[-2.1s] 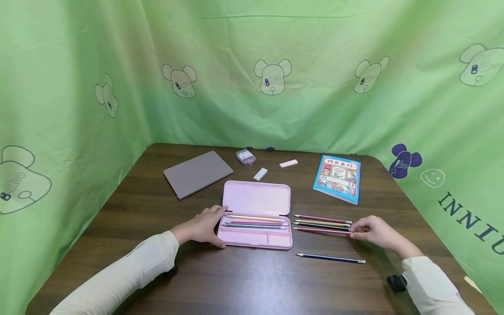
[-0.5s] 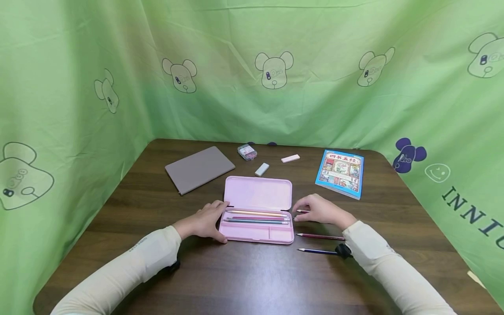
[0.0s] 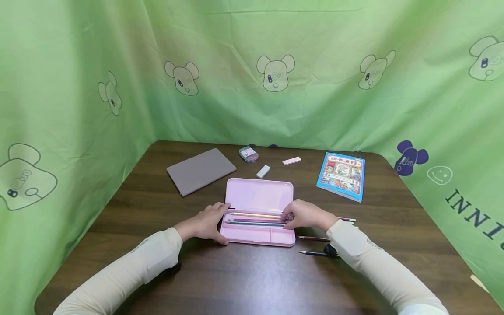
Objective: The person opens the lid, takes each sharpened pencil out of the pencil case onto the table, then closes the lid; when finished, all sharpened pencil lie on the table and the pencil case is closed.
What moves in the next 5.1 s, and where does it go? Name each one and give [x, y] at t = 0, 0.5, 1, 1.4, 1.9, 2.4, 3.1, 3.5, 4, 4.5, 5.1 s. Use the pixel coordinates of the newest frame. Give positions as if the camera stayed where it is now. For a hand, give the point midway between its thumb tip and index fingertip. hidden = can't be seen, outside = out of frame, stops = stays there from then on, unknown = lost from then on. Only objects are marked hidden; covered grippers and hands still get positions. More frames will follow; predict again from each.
red pencil: [257, 220] [257, 221] [260, 218] [279, 213] [309, 214] [323, 218] [327, 225] stops
right hand: [287, 228] [287, 228] [288, 222] [307, 218] [335, 222] [352, 227] [357, 234] [353, 231] [342, 225] [320, 219] [296, 218]

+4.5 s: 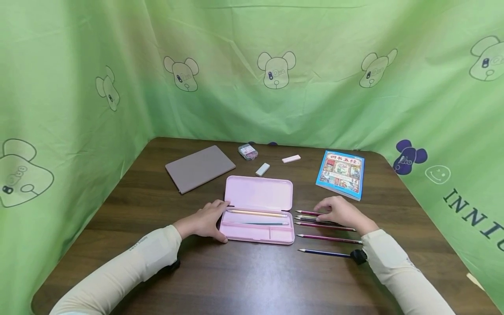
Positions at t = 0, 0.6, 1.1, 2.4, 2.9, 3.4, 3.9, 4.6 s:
teal pencil: [260, 223] [260, 223] [260, 223] [287, 215] [309, 213] [326, 224] [328, 229] [326, 229]
right hand: [320, 218] [295, 216] [287, 226] [317, 219] [339, 221] [356, 232] [361, 236] [344, 220]

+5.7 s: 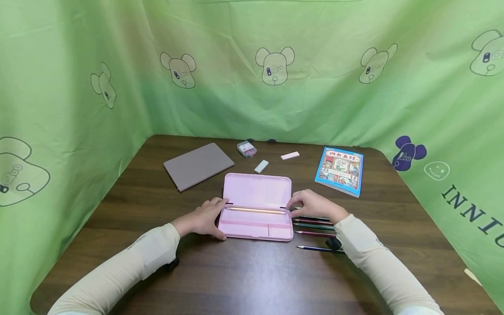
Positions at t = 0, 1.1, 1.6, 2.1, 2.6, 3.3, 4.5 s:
pale yellow pencil: [256, 210] [260, 216] [275, 212] [292, 213] [317, 215] [329, 235] [326, 239]
right hand: [291, 215] [287, 219] [305, 215] [323, 217] [347, 222] [366, 243] [352, 234]

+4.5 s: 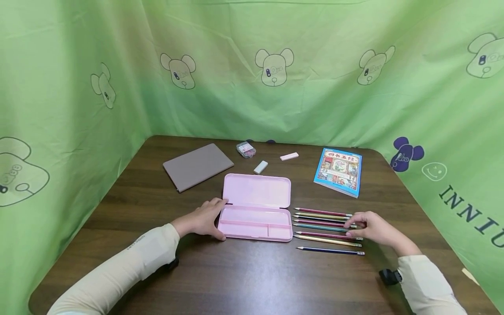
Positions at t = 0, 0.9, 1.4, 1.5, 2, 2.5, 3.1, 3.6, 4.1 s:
pink pencil case: [256, 207] [256, 207] [256, 207] [256, 207] [256, 207] [257, 207] [256, 213] [256, 220] [256, 221]
left hand: [231, 220] [231, 220] [231, 220] [231, 219] [228, 213] [226, 212] [226, 212] [235, 209] [244, 221]
right hand: [351, 234] [323, 220] [311, 212] [309, 210] [297, 190] [293, 187] [296, 197] [283, 217] [274, 226]

